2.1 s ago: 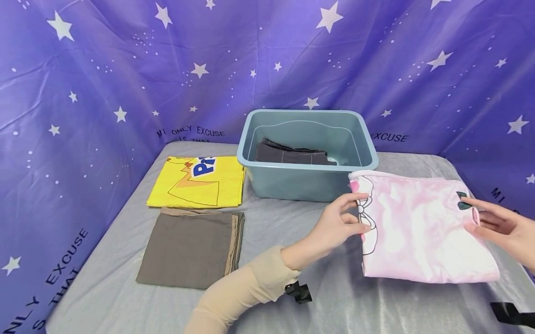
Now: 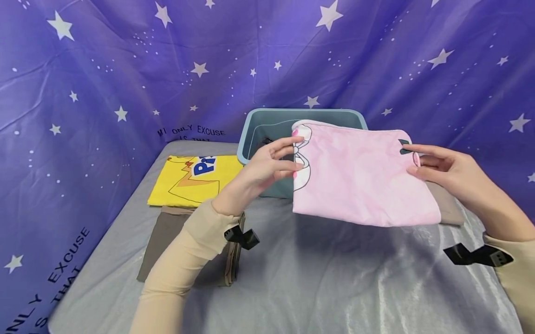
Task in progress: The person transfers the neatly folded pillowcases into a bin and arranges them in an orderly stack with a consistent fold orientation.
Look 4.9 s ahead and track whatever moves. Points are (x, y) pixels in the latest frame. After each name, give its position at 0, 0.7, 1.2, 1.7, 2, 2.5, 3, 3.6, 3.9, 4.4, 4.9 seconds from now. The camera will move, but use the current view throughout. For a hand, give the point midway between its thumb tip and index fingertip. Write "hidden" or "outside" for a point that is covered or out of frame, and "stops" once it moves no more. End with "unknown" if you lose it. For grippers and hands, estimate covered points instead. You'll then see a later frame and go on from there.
pink patterned pillowcase: (359, 173) (344, 159) (335, 152) (324, 144) (319, 140) (314, 137) (313, 136) (311, 135) (312, 135) (310, 137) (304, 155)
left hand: (307, 153) (292, 141) (285, 135) (278, 130) (276, 127) (273, 123) stops
right hand: (412, 159) (391, 144) (380, 135) (368, 128) (363, 124) (356, 120) (352, 117) (350, 118) (349, 120) (347, 124) (346, 127)

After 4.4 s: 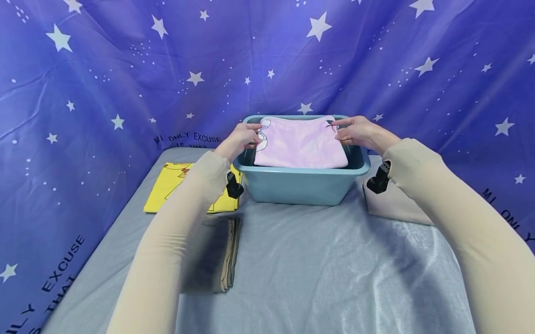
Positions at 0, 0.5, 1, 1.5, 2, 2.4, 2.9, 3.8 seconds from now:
pink patterned pillowcase: (300, 143) (294, 160) stops
left hand: (265, 133) (265, 131) (271, 132) (274, 135) (280, 138) (286, 144) (300, 155) (331, 179)
right hand: (339, 129) (337, 132) (336, 133) (337, 136) (345, 140) (355, 147) (370, 152) (396, 167)

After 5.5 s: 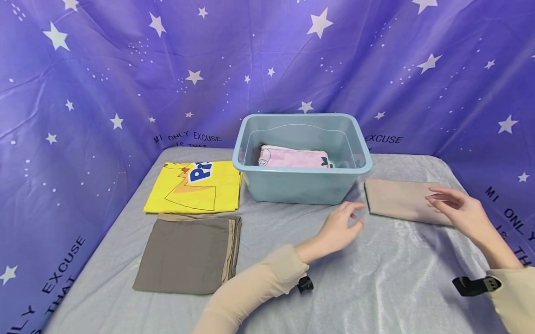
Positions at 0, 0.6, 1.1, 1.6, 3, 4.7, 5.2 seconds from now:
left hand: (369, 214) (374, 212) (374, 210) (376, 204) (377, 196) (379, 202) (380, 205)
right hand: (436, 195) (449, 199) (453, 199) stops

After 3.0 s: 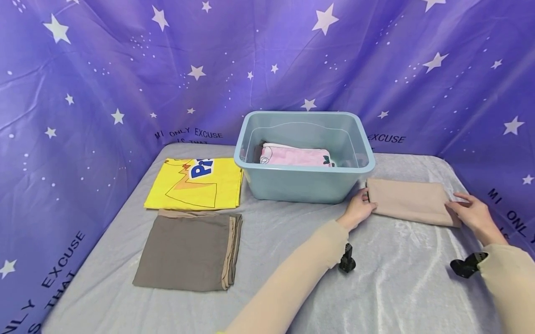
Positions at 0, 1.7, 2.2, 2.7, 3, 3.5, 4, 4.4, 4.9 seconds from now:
beige folded pillowcase: (411, 201) (410, 202) (410, 203) (408, 205) (408, 207) (407, 211) (404, 216) (402, 219) (395, 221)
left hand: (379, 196) (381, 202) (383, 205) (384, 208) (382, 211) (377, 214) (373, 219) (371, 224) (362, 227)

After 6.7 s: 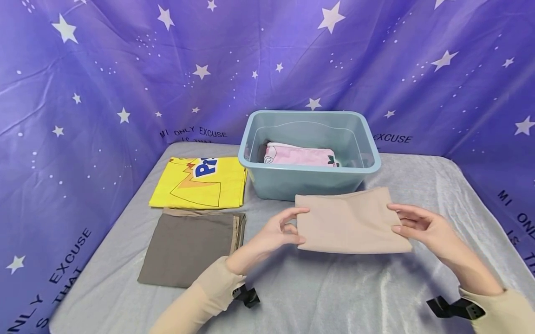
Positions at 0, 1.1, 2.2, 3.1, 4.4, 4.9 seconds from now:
beige folded pillowcase: (349, 223) (334, 216) (329, 202) (327, 180) (320, 154) (318, 149)
left hand: (311, 226) (293, 213) (283, 194) (284, 169) (282, 144) (281, 138)
right hand: (397, 218) (386, 212) (384, 199) (379, 172) (364, 146) (360, 140)

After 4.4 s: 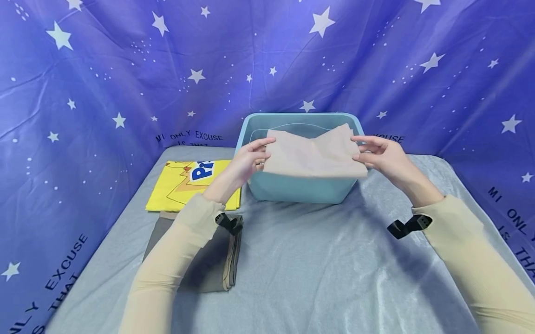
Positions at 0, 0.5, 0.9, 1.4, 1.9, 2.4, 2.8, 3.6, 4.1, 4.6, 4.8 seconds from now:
beige folded pillowcase: (313, 155) (312, 150) (311, 148) (307, 147) (304, 146) (302, 149) (295, 159) stops
left hand: (276, 146) (276, 140) (275, 137) (274, 136) (272, 137) (270, 138) (265, 134) (258, 141) (251, 148) (249, 160) (247, 170)
right hand: (357, 146) (352, 140) (350, 137) (348, 135) (342, 134) (342, 135) (340, 139) (330, 147) (328, 154) (322, 164) (319, 170)

